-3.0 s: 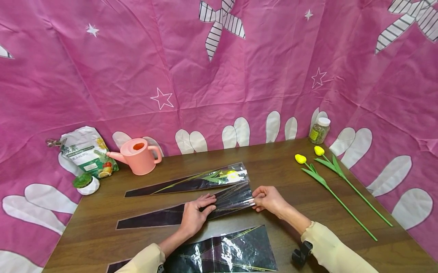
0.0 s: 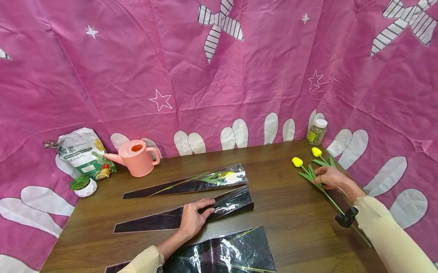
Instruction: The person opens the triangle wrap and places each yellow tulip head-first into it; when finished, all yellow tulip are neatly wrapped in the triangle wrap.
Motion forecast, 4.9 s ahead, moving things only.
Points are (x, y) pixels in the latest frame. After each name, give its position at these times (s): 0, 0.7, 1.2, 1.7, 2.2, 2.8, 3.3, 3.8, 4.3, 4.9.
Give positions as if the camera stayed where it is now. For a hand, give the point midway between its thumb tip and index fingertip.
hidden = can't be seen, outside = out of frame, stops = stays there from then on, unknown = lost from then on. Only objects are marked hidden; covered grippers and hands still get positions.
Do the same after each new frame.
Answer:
yellow tulip with green stem: (322, 190) (313, 191) (308, 180) (304, 167) (291, 169) (278, 175) (273, 180) (267, 184) (258, 192) (250, 196)
right hand: (313, 178) (304, 176) (311, 164) (314, 157) (302, 159) (290, 163) (286, 169) (280, 175) (277, 180) (271, 187)

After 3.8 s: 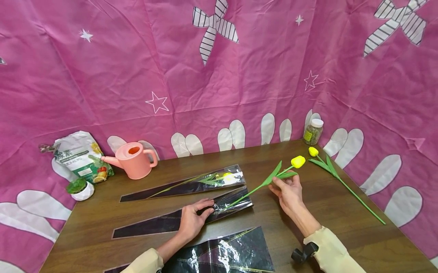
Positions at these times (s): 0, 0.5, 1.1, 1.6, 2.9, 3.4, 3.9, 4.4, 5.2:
yellow tulip with green stem: (264, 184) (255, 192) (248, 196) (240, 201) (230, 207) (230, 208) (230, 207) (231, 207) (225, 207)
right hand: (277, 175) (274, 180) (268, 187) (261, 194) (257, 200) (275, 192) (268, 192) (265, 194) (260, 196)

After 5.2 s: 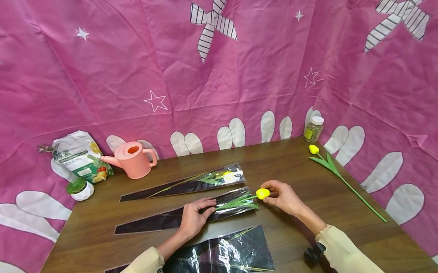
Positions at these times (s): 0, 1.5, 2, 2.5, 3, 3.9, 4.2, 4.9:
yellow tulip with green stem: (225, 206) (215, 210) (212, 210) (210, 210) (210, 210) (203, 209) stops
left hand: (214, 207) (215, 207) (216, 207) (215, 206) (215, 206) (218, 217) (223, 236) (234, 248)
right hand: (261, 195) (248, 200) (247, 201) (245, 200) (245, 199) (267, 199) (268, 206) (268, 217)

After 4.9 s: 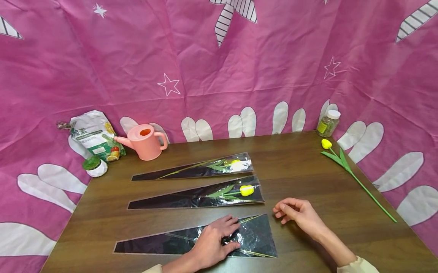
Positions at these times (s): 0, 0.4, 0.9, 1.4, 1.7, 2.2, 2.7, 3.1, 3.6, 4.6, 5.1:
left hand: (240, 235) (238, 238) (237, 235) (239, 236) (240, 236) (238, 237) (236, 235) (236, 236) (233, 233) (229, 230) (228, 228)
right hand: (275, 208) (276, 211) (275, 213) (266, 226) (265, 229) (264, 231) (265, 230) (266, 229) (265, 229) stops

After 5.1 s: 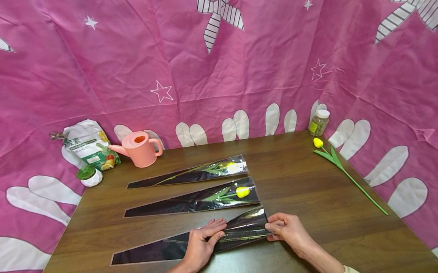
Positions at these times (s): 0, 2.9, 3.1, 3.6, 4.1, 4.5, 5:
yellow tulip with green stem: (343, 170) (333, 169) (332, 171) (328, 173) (323, 175) (315, 177) (309, 180)
right hand: (263, 225) (329, 158) (328, 159) (325, 160) (324, 163) (322, 167) (318, 171)

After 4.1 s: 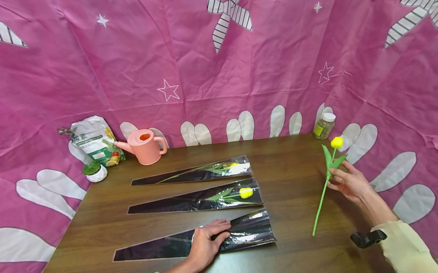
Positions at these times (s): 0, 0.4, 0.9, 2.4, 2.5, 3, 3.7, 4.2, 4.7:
yellow tulip with green stem: (328, 178) (320, 180) (315, 183) (292, 204) (289, 205) (280, 210) (276, 216) (271, 218) (263, 222)
right hand: (330, 166) (328, 170) (323, 174) (304, 194) (302, 195) (301, 198) (301, 203) (295, 208) (290, 211)

